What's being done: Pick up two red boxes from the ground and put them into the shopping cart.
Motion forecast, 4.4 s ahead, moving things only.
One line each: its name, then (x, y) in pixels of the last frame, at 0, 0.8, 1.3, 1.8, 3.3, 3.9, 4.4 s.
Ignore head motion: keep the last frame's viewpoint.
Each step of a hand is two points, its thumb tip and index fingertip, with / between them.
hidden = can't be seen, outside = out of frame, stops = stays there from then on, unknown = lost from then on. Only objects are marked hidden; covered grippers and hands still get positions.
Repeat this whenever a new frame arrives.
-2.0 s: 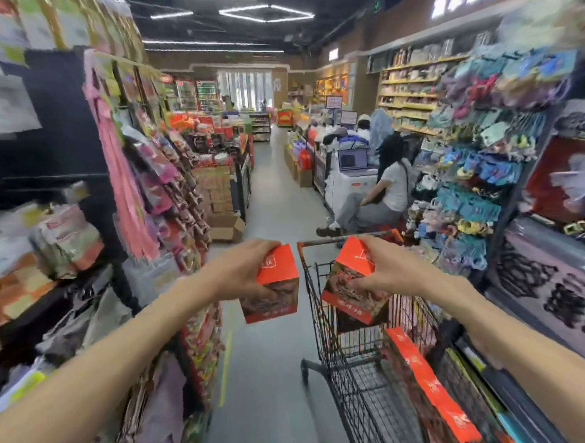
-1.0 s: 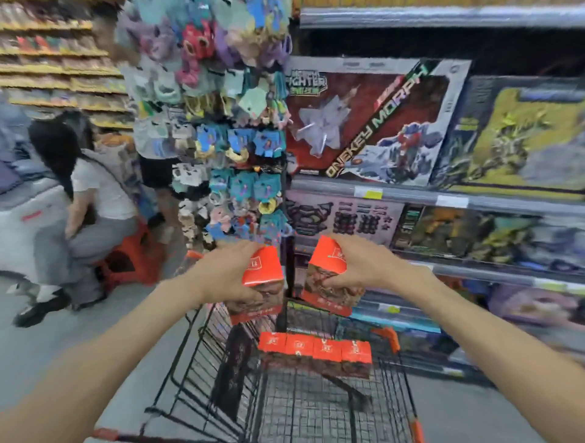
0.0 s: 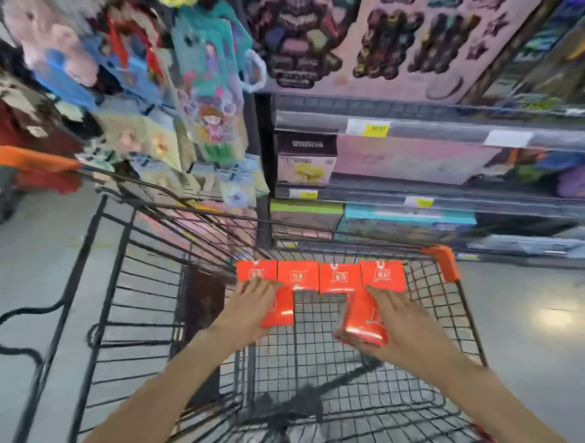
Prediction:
red carton box: (277, 306) (264, 305) (263, 307) (262, 306) hidden hidden hidden
red carton box: (363, 318) (314, 314) (291, 307) (292, 306) hidden hidden hidden
left hand: (272, 334)/(278, 286) (260, 325)/(258, 284) (257, 325)/(254, 286) (255, 323)/(254, 282) unknown
right hand: (350, 339)/(368, 284) (320, 347)/(314, 293) (304, 330)/(293, 289) (313, 327)/(287, 296) unknown

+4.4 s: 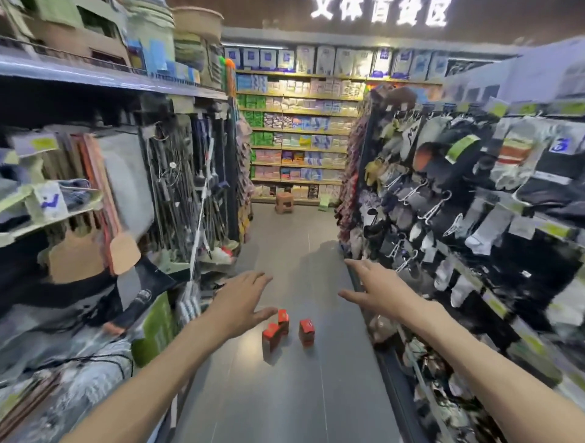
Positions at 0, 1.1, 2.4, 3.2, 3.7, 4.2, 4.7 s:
red carton box: (271, 337) (271, 337) (266, 331) (259, 308) (229, 241) (197, 236) (205, 364)
red carton box: (306, 332) (306, 332) (304, 330) (301, 303) (279, 236) (229, 212) (179, 293)
left hand: (277, 308)/(270, 274) (268, 269)/(263, 262) (271, 331)/(263, 323) (263, 308)/(257, 299) (239, 237)/(226, 233) (214, 229)/(186, 219) (235, 316)/(191, 345)
right hand: (338, 291)/(347, 257) (297, 253)/(303, 245) (297, 323)/(310, 316) (297, 301)/(303, 294) (278, 234)/(278, 226) (236, 209)/(221, 202) (205, 276)/(162, 276)

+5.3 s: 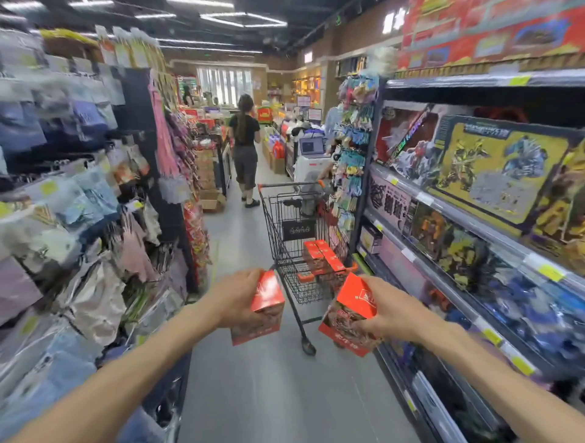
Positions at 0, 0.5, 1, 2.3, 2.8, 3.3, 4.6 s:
red carton box: (261, 308) (246, 225) (243, 193) (319, 217) (321, 255) (320, 264) (317, 235)
red carton box: (351, 313) (293, 221) (276, 190) (325, 216) (323, 244) (325, 264) (322, 246)
left hand: (271, 321)/(265, 273) (255, 226)/(245, 200) (245, 191)/(245, 176) (312, 219)/(327, 214) (315, 256)/(330, 252) (313, 264)/(329, 259) (326, 236)/(336, 236)
right hand: (351, 328)/(354, 283) (291, 223)/(294, 200) (272, 188)/(277, 177) (317, 213)/(337, 218) (317, 239)/(334, 247) (316, 266)/(333, 261) (326, 247)/(338, 249)

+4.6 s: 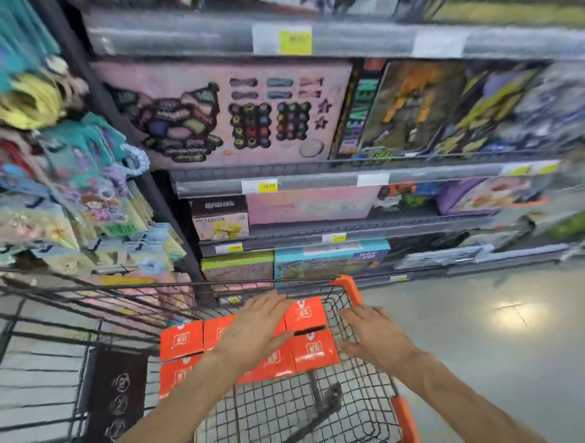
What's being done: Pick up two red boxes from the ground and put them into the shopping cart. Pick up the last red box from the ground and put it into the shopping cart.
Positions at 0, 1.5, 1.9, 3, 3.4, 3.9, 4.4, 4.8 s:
left hand: (293, 329)/(293, 296) outside outside outside outside outside outside outside
right hand: (336, 339)/(337, 306) outside outside outside outside outside outside outside

